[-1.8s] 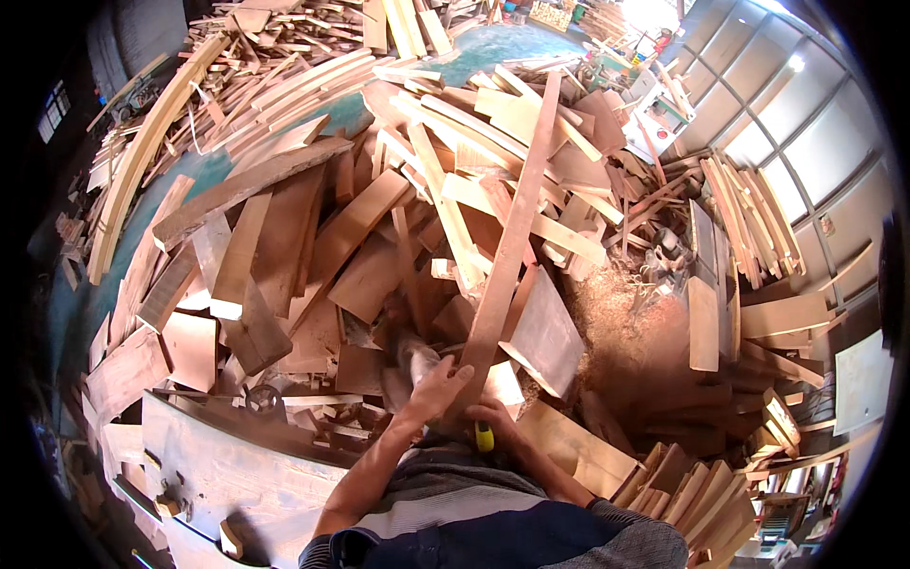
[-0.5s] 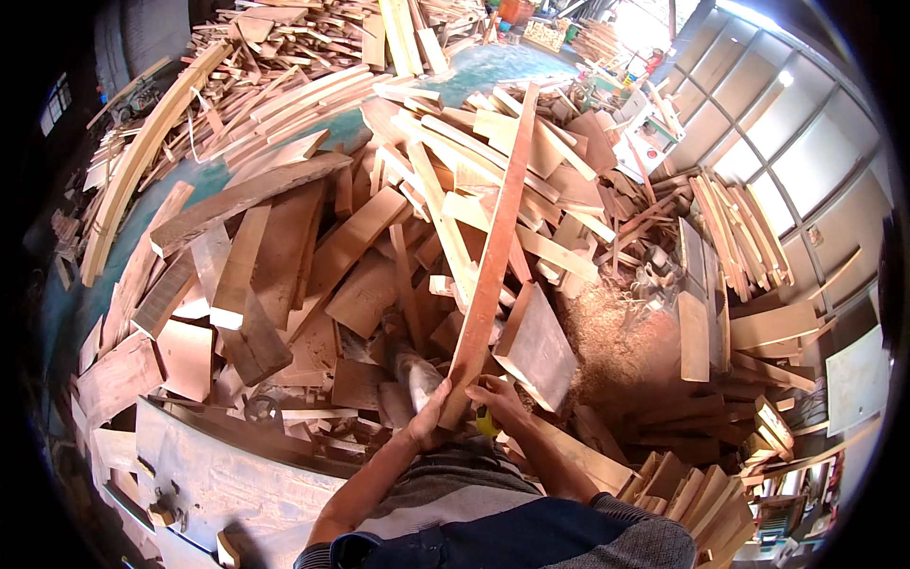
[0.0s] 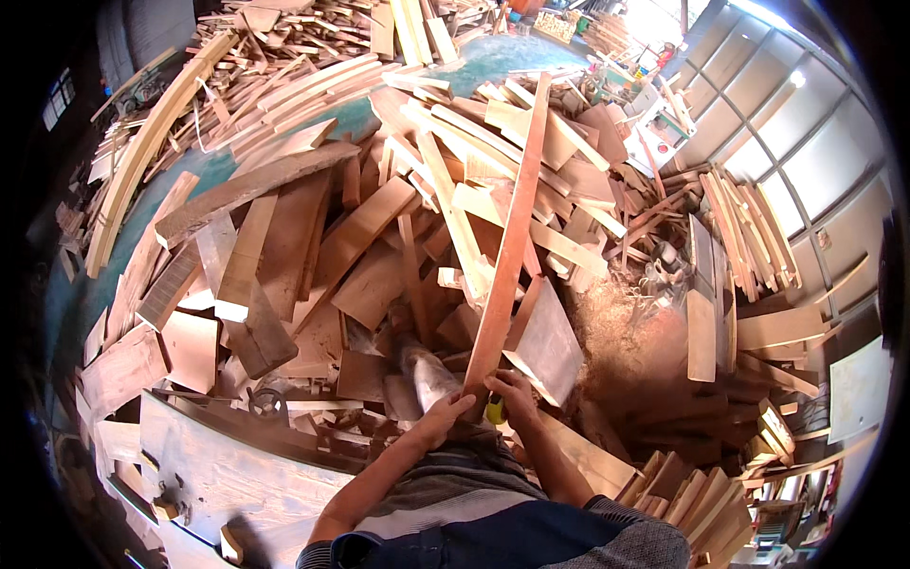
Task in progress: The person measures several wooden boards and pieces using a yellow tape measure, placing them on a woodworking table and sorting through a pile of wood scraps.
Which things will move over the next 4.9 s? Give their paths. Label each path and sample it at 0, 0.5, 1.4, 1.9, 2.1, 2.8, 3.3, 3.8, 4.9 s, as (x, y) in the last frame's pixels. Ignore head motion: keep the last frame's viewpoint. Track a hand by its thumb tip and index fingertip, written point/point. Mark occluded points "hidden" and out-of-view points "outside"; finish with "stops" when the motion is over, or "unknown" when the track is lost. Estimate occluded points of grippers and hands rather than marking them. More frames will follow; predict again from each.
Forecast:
yellow tape measure: (493, 410) (530, 334) (535, 345) (531, 354) (552, 353) (574, 356) (575, 359) (590, 343) (585, 176)
long reddish-brown board: (515, 235) (527, 207) (530, 198) (535, 192) (543, 189) (558, 187) (560, 188) (562, 192) (562, 178)
left hand: (473, 393)/(480, 394) (460, 393)/(468, 396) (387, 445)/(379, 442) (380, 461)/(371, 459) (378, 460)/(368, 459) (379, 459)/(370, 459) (378, 461)/(370, 458) (381, 466)/(370, 461) (389, 461)/(376, 470)
right hand: (490, 378)/(486, 377) (519, 301)/(519, 300) (527, 320)/(531, 319) (522, 327)/(538, 328) (541, 326)/(555, 328) (569, 328)/(586, 330) (570, 330)/(587, 333) (592, 311)/(602, 309) (577, 154)/(587, 161)

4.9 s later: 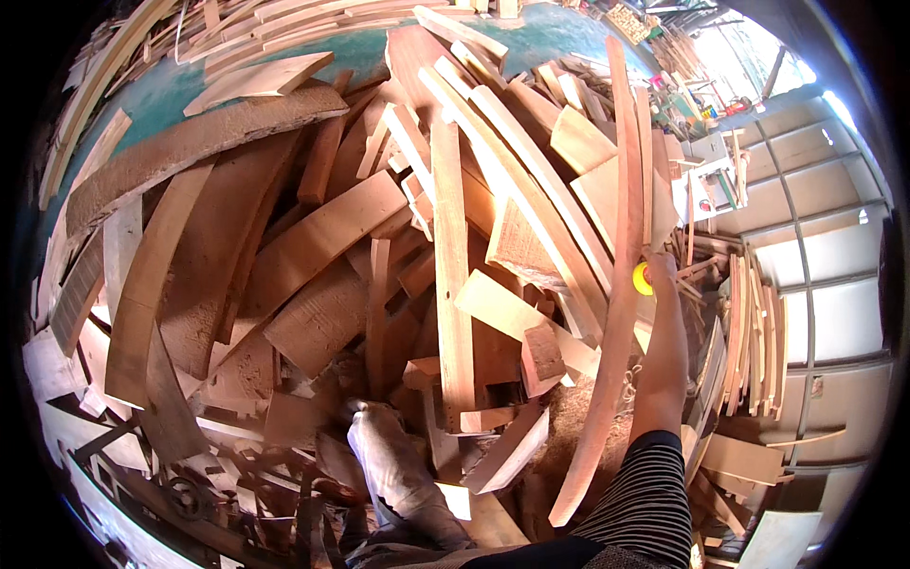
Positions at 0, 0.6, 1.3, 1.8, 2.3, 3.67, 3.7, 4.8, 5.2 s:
yellow tape measure: (643, 277) (625, 276) (637, 356) outside outside outside outside outside outside
short light wooden strip: (646, 168) (631, 162) (647, 250) outside outside outside outside outside outside
left hand: (316, 559)/(303, 561) (320, 567)/outside (318, 567)/(302, 563) (328, 566)/(315, 542) outside outside outside outside outside
right hand: (648, 245)/(654, 255) (631, 240)/(640, 247) (657, 322)/(641, 330) outside/(446, 565) outside outside outside outside outside

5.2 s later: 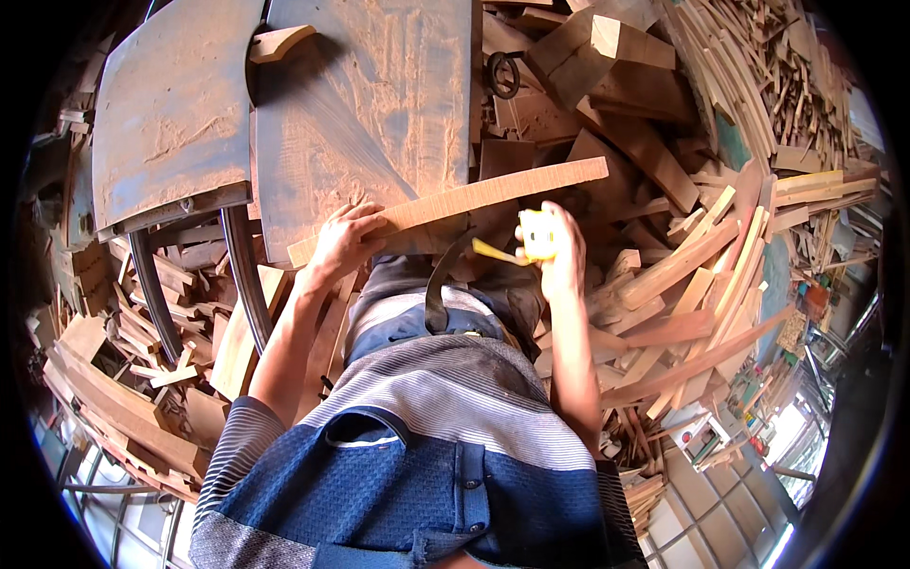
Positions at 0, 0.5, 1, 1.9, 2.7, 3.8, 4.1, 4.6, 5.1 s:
yellow tape measure: (535, 235) (515, 204) (543, 302) (535, 300) (598, 339) (682, 368) (688, 361) (701, 346) (696, 358)
short light wooden strip: (445, 203) (446, 202) (447, 201) (447, 201) (449, 152) (407, 134) (412, 134) (431, 145) (449, 147)
long pale rough-edged board: (722, 289) (722, 289) (722, 289) (722, 289) (722, 289) (727, 278) (730, 281) (721, 248) (699, 239)
left hand: (380, 243)/(382, 221) (379, 241)/(382, 220) (379, 240)/(383, 220) (376, 239)/(379, 219) (397, 208)/(386, 185) (406, 185)/(387, 153) (406, 184)/(387, 153) (413, 190)/(391, 157) (423, 188)/(413, 156)
right hand: (555, 214)/(541, 207) (514, 191)/(517, 183) (531, 299)/(540, 285) (521, 300)/(535, 282) (614, 326)/(616, 320) (691, 343)/(693, 348) (694, 343)/(692, 348) (716, 320)/(719, 321) (702, 324)/(701, 326)

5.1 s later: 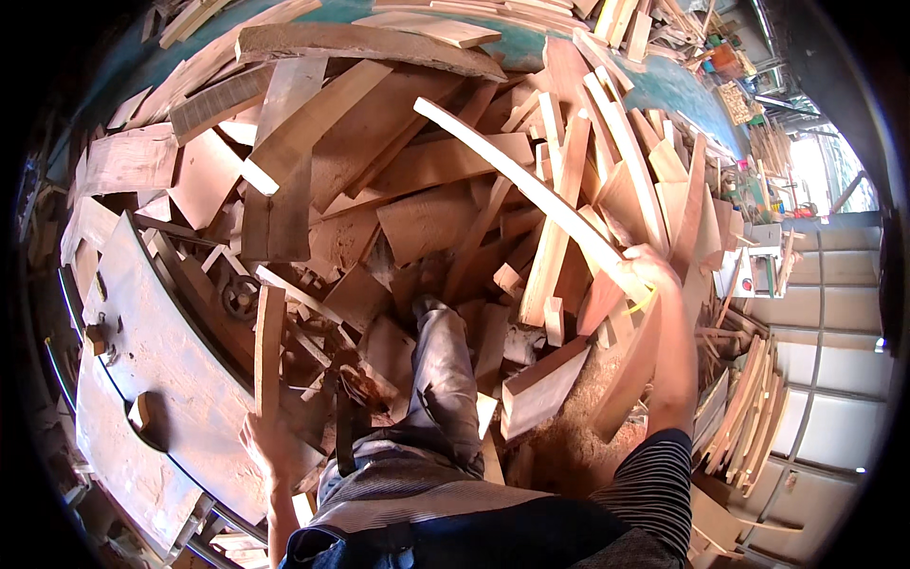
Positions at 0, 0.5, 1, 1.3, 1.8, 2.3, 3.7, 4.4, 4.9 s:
yellow tape measure: (643, 300) (606, 367) (498, 373) (409, 413) (394, 432) (368, 440) (274, 511) (274, 283) (267, 253)
short light wooden strip: (267, 384) (269, 378) (282, 407) stops
long pale rough-edged board: (537, 192) (555, 210) (533, 171) (441, 186) (283, 246) (246, 217) (297, 397) stops
left hand: (279, 426)/(254, 415) (280, 423)/(256, 409) (341, 391)/(317, 362) (413, 363)/(370, 311) (266, 407)/(238, 374) (226, 400)/(196, 372) (277, 513)/(279, 499) (257, 549)/(258, 548) (264, 547)/(267, 547)
right hand: (617, 265)/(620, 265) (593, 343)/(592, 336) (504, 337)/(503, 320) (394, 386)/(392, 360) (376, 407)/(373, 401) (351, 423)/(350, 409) (280, 525)/(264, 497) (283, 297)/(258, 284) (279, 263)/(256, 253)

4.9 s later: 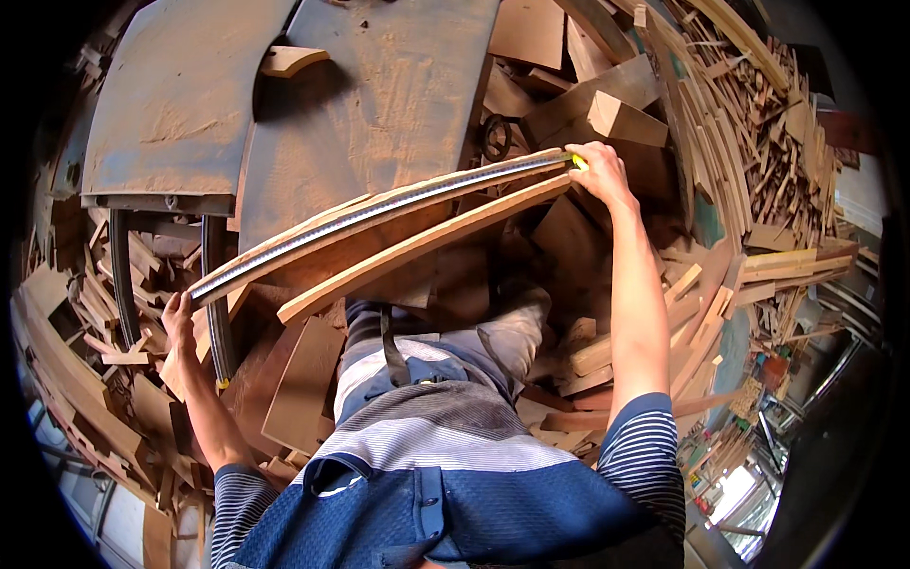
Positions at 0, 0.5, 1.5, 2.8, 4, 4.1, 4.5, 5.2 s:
yellow tape measure: (579, 161) (574, 173) (492, 370) (518, 380) (514, 411) (512, 424) (501, 471) (503, 435)
long reddish-brown board: (675, 408) (675, 408) (675, 408) (675, 408) (655, 429) (655, 432) (646, 447) (647, 428)
long pale rough-edged board: (370, 222) (370, 222) (382, 200) (455, 203) stops
left hand: (189, 288)/(190, 289) (181, 290)/(184, 293) (407, 245)/(405, 205) (406, 241)/(407, 214) (406, 244)/(404, 211) (407, 244)/(404, 212) (409, 244)/(407, 213) (406, 242)/(401, 207)
right hand: (575, 175)/(571, 149) (568, 184)/(562, 158) (492, 354)/(501, 345) (527, 369)/(531, 366) (540, 411)/(533, 425) (539, 422)/(533, 434) (528, 464)/(522, 475) (529, 429)/(522, 439)

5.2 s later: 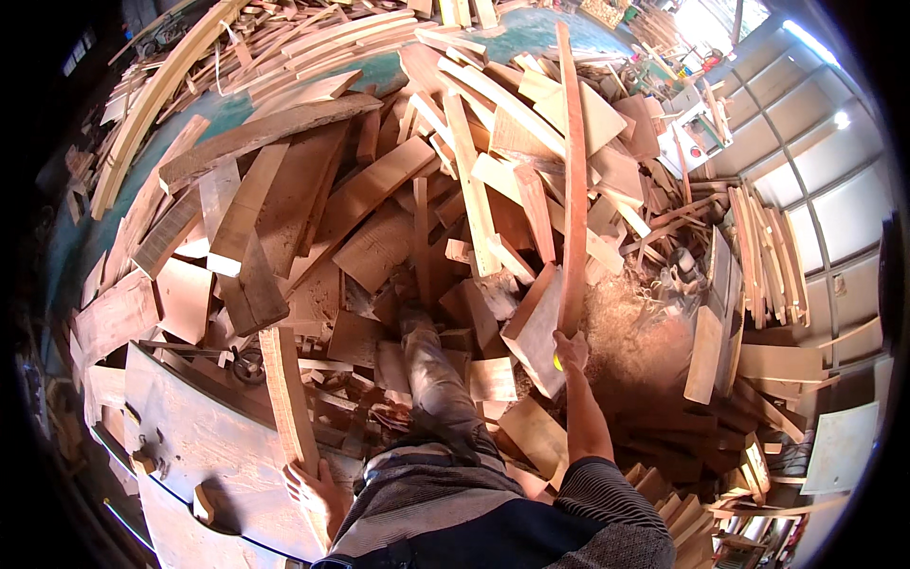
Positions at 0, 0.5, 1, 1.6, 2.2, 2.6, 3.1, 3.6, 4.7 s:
yellow tape measure: (559, 361) (537, 352) (575, 356) (611, 359) (593, 201) (591, 191) (534, 348) (492, 436) (280, 376)
long reddish-brown board: (576, 182) (569, 191) (594, 196) (612, 178) (598, 129) (602, 161) stops
medium pale wooden plank: (509, 107) (509, 107) (509, 107) (509, 107) (509, 107) (516, 110) (420, 227) (309, 345) (265, 317)
left hand: (322, 462)/(295, 462) (322, 461)/(297, 462) (324, 462)/(297, 462) (321, 465)/(295, 465) (308, 451)/(277, 450) (297, 446)/(265, 445) (363, 298)/(373, 290) (274, 348)/(297, 330) (301, 375)/(249, 369)
right hand: (556, 333)/(571, 337) (548, 321)/(534, 329) (593, 334)/(571, 333) (627, 346)/(618, 349) (589, 181)/(598, 157) (569, 185)/(575, 179) (506, 315)/(488, 310) (455, 421)/(446, 413) (272, 386)/(265, 356)

